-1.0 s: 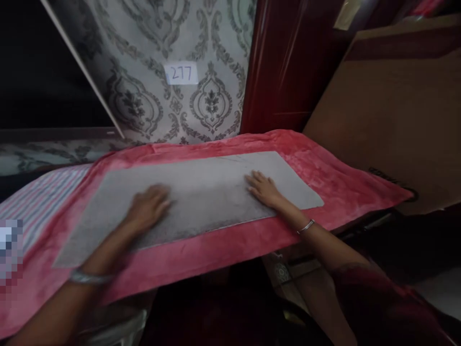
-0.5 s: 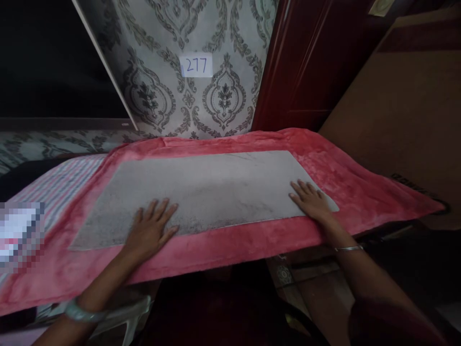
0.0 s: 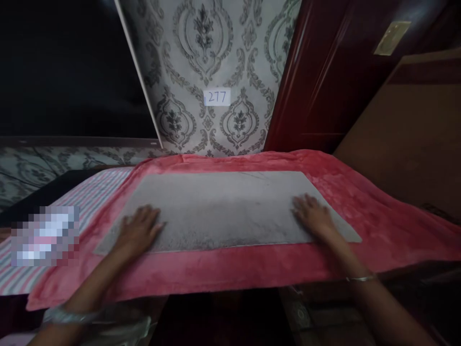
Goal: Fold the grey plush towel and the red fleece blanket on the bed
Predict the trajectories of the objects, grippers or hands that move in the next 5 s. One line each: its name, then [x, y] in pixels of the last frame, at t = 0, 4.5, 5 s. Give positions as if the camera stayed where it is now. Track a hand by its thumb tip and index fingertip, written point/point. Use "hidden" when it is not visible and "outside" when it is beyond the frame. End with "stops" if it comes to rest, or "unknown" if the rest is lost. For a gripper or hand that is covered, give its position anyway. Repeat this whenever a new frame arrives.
grey plush towel: [225, 210] hidden [235, 210]
right hand: [293, 210]/[293, 200] [313, 206]/[315, 201] [312, 207]/[313, 200]

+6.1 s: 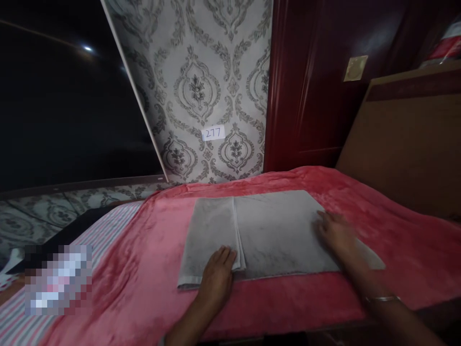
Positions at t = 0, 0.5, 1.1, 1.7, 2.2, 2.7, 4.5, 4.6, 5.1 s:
left hand: [221, 272]/[235, 251] [227, 263]/[241, 246] [250, 264]/[259, 252] [249, 264]/[257, 253] [251, 267]/[261, 255] [253, 268]/[264, 257] unknown
right hand: [316, 220]/[314, 214] [229, 212]/[232, 217] [243, 206]/[244, 212] [239, 199]/[243, 202] [243, 200]/[245, 204] unknown

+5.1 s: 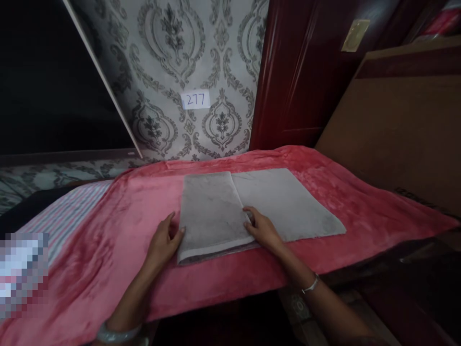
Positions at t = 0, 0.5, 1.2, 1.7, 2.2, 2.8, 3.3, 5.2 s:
grey plush towel: [251, 209] [250, 211] [253, 210] [255, 211] [254, 212] [253, 212] [252, 211] [238, 211]
left hand: [183, 225]/[177, 212] [228, 200]/[231, 189] [225, 172]/[224, 173] [228, 174]/[228, 176] [229, 175]/[229, 176] [231, 175]/[230, 177] [227, 177]/[226, 172] [231, 177]/[233, 182]
right hand: [246, 224]/[242, 210] [246, 227]/[237, 216] [246, 228]/[236, 219] [250, 229]/[241, 227] [248, 227]/[240, 222] [227, 246]/[218, 221] [227, 243]/[218, 223] unknown

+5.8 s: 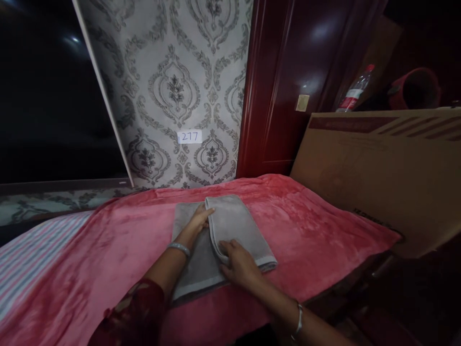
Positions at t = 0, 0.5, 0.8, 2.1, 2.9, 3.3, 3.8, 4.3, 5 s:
grey plush towel: [222, 241] [223, 240] [224, 239] [213, 243] stops
left hand: [217, 206]/[213, 206] [215, 204]/[212, 204] [213, 202]/[210, 202] [192, 200]/[191, 204] unknown
right hand: [224, 267]/[218, 249] [232, 271]/[220, 262] [233, 273]/[221, 265] [200, 278]/[192, 278] [188, 292]/[182, 286] [191, 291]/[188, 287] [187, 295]/[184, 300] [190, 302]/[183, 300] [185, 300]/[180, 299]

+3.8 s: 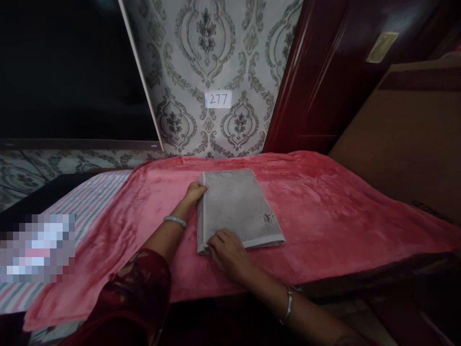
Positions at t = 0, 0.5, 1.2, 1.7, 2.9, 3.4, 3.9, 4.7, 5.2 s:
right hand: [211, 246]/[209, 249] [214, 253]/[208, 249] [209, 250]/[205, 249] [211, 240]/[208, 237] [207, 235]/[199, 214] [200, 264]/[190, 236] [241, 226]/[233, 208] [241, 233]/[230, 215] [239, 234]/[229, 218]

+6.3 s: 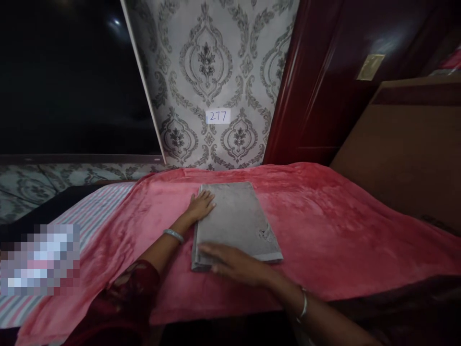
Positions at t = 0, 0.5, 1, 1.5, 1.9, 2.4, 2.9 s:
left hand: [215, 205]/[215, 197] [228, 229]/[218, 208] [220, 267]/[217, 234] [229, 192]/[226, 183] [228, 196]/[220, 188] [211, 199]/[208, 191] [221, 202]/[216, 192]
right hand: [209, 269]/[198, 243] [213, 202]/[211, 193] [209, 206]/[207, 197] [235, 187]/[233, 179] [232, 194]/[229, 187] [221, 208]/[218, 199] [239, 208]/[234, 195]

